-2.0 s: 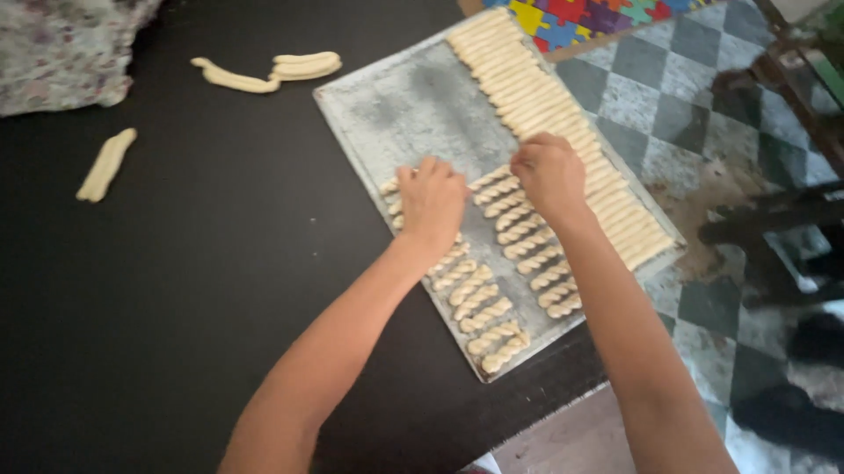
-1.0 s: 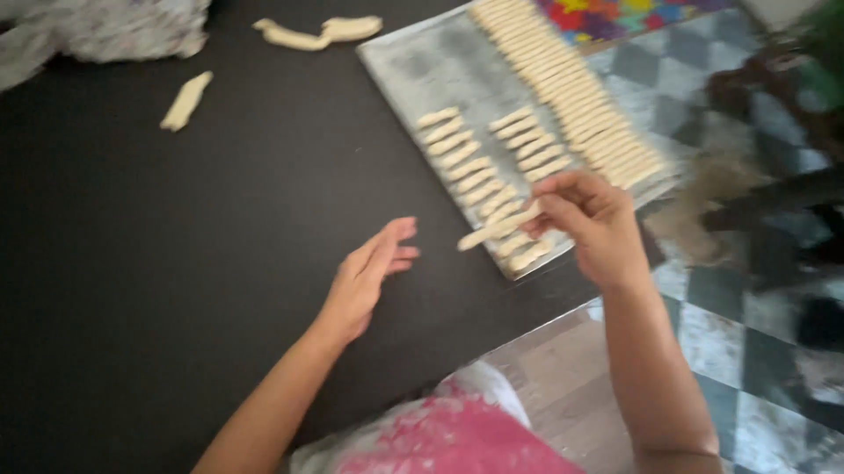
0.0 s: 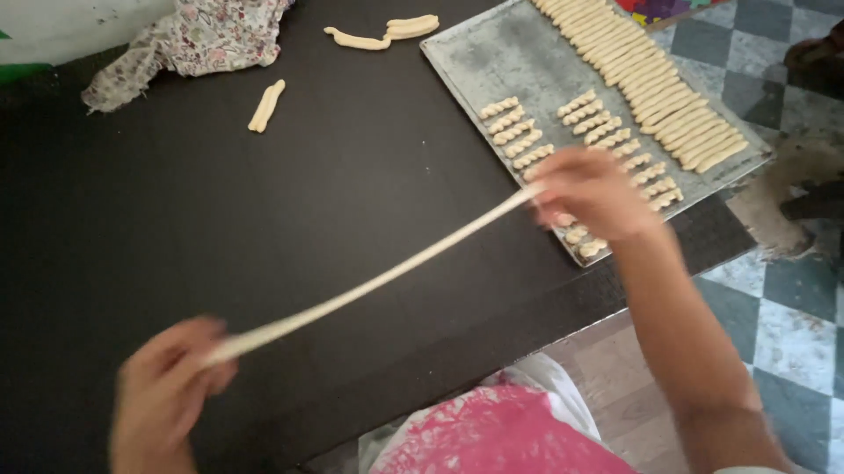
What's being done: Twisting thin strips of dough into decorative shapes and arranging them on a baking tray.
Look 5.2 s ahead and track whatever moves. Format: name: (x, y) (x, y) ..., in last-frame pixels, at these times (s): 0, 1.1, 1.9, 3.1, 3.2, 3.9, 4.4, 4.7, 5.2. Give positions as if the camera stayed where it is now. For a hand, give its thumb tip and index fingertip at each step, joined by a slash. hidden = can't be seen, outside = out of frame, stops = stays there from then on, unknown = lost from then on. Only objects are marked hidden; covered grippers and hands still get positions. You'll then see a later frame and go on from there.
dough strip: (382, 279) (393, 249) (435, 227) (427, 325) (430, 300) (423, 230) (417, 267) (422, 246) (441, 248)
left hand: (195, 360)/(195, 338) (395, 246)/(387, 221) (352, 218)/(356, 211) (340, 337)/(345, 312) (342, 306)/(352, 286) (388, 182)/(369, 149) (346, 288)/(351, 267) (406, 238)/(407, 238) (450, 235)/(444, 226)
right hand: (552, 187)/(547, 185) (401, 223)/(410, 209) (508, 221)/(490, 224) (508, 324)/(504, 296) (510, 306)/(510, 279) (490, 251)/(470, 235) (490, 253)/(484, 221) (444, 236)/(431, 198) (454, 231)/(459, 190)

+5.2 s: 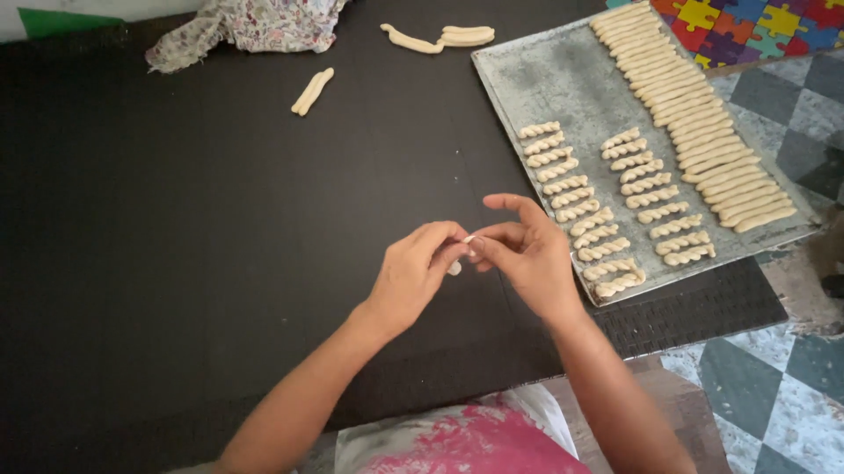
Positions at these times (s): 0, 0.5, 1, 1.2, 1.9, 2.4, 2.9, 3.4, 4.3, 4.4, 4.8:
dough strip: (459, 258) (500, 234) (536, 213) (595, 146) (614, 131) stops
dough strip: (765, 219) (765, 219) (765, 219) (765, 219) (769, 223) (772, 227) (476, 285) (427, 276) (374, 243) (382, 258) (396, 241)
left hand: (469, 247)/(466, 237) (500, 249)/(498, 237) (503, 213)/(502, 206) (568, 153)/(558, 153) (576, 194)/(586, 170) (472, 315)/(485, 293) (438, 274)/(465, 270) (310, 303)/(312, 297) (217, 277)/(220, 268) (225, 273)/(230, 277) (293, 238)/(301, 238)
right hand: (474, 243)/(487, 203) (500, 233)/(487, 230) (580, 202)/(581, 193) (627, 133)/(634, 124) (757, 170)/(755, 151) (777, 221)/(787, 223) (516, 264)/(506, 255) (542, 245)/(547, 235) (539, 202)/(542, 217) (537, 209)/(548, 215) (493, 210)/(487, 205)

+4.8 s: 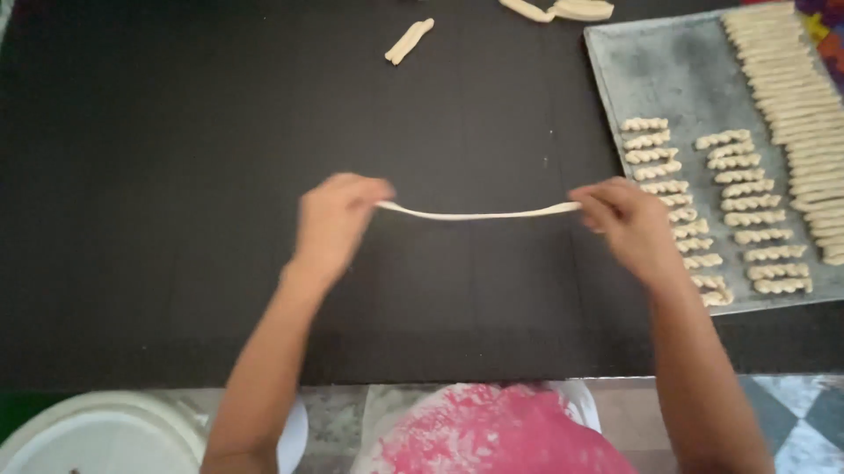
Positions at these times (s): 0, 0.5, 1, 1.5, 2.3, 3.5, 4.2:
dough strip: (479, 216) (540, 227) (553, 207) (516, 220) (518, 258) (508, 247) (563, 230)
left hand: (384, 194)/(387, 195) (551, 205)/(544, 200) (465, 177)/(468, 169) (440, 164)/(436, 137) (434, 225)/(440, 212) (442, 241)/(447, 220) (551, 235)/(545, 229)
right hand: (584, 203)/(578, 198) (567, 208)/(555, 201) (628, 235)/(620, 234) (588, 261)/(588, 239) (587, 298)/(591, 279) (570, 257)/(578, 232) (567, 236)/(581, 204)

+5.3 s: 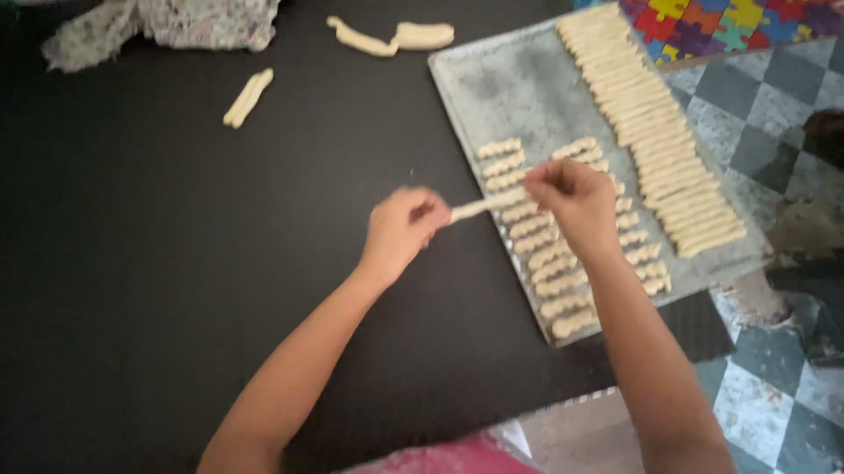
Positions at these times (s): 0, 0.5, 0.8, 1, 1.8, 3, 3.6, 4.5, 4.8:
dough strip: (488, 203) (499, 130) (503, 128) (496, 131) (499, 136) stops
dough strip: (712, 242) (712, 242) (712, 242) (712, 242) (712, 242) (494, 290) (357, 313) (359, 311) (391, 298)
left hand: (448, 210)/(443, 212) (478, 144)/(472, 133) (486, 155)/(482, 150) (482, 162)/(478, 162) (473, 148)/(471, 140) (372, 308)/(393, 287) (218, 358)/(229, 345) (320, 289)/(334, 279) (385, 291)/(392, 271)
right hand: (525, 185)/(533, 175) (521, 123)/(522, 115) (508, 154)/(512, 140) (519, 150)/(521, 141) (532, 138)/(531, 129) (551, 287)/(542, 276) (487, 281)/(484, 281) (412, 272)/(407, 254) (384, 277)/(386, 275)

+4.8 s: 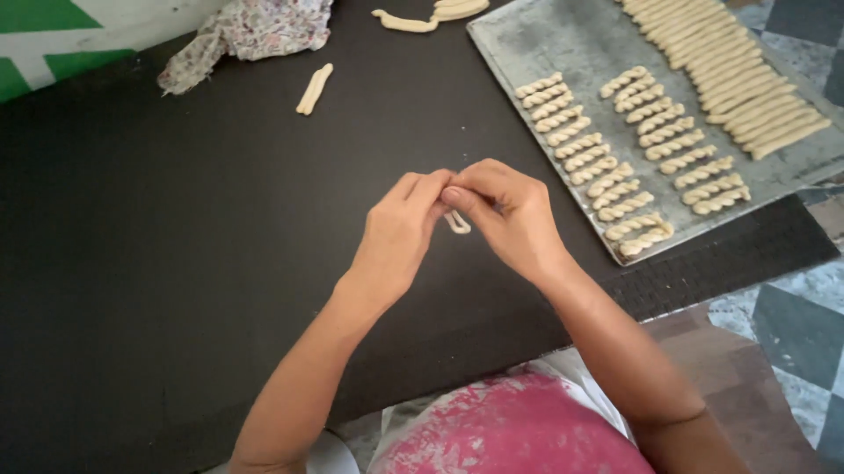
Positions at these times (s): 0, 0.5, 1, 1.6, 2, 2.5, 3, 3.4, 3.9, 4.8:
dough strip: (456, 219) (454, 215) (461, 225) (462, 271) (465, 251) (476, 216) (469, 256) (436, 261) (432, 228) (549, 167)
left hand: (451, 201)/(455, 183) (425, 193)/(428, 179) (364, 235)/(376, 215) (411, 288)/(393, 239) (383, 241)/(388, 226) (434, 141)/(413, 110) (403, 291)/(388, 256) (399, 259)/(403, 250) (436, 230)/(432, 218) (514, 176)/(518, 165)
right hand: (449, 191)/(451, 188) (488, 221)/(477, 215) (548, 237)/(550, 224) (539, 281)/(544, 243) (545, 274)/(548, 250) (528, 239)/(523, 215) (553, 238)/(557, 211) (469, 238)/(460, 211) (447, 221)/(450, 185) (591, 152)/(594, 144)

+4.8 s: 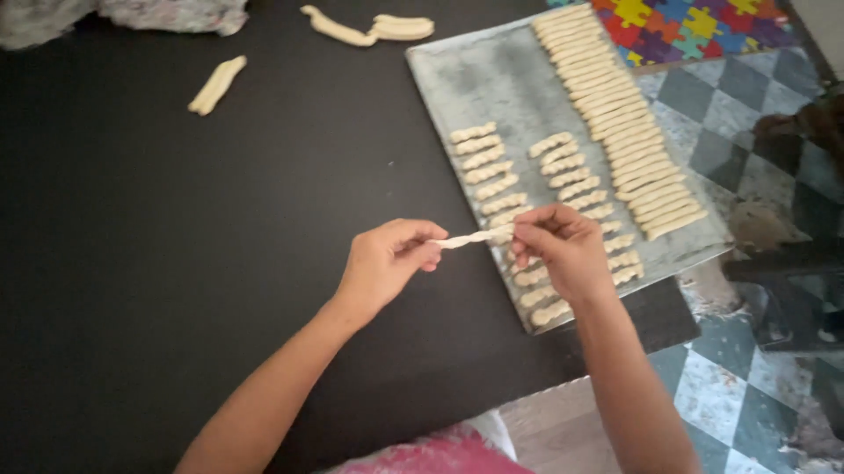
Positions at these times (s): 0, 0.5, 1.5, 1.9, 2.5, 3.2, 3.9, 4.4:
dough strip: (473, 238) (546, 128) stops
dough strip: (677, 225) (677, 225) (662, 221) (394, 288) (310, 283) (327, 298) (353, 271) (363, 262)
left hand: (437, 245)/(443, 234) (528, 137)/(521, 135) (447, 266)/(454, 234) (356, 303)/(367, 286) (114, 322)/(122, 318) (300, 281)/(306, 265) (322, 266)/(329, 251) (253, 238)/(263, 220)
right hand: (515, 227)/(518, 218) (564, 125)/(567, 117) (658, 225)/(671, 210) (424, 279)/(425, 260) (483, 228)/(484, 223) (371, 257)/(366, 243) (383, 281)/(375, 269) (454, 294)/(460, 273)

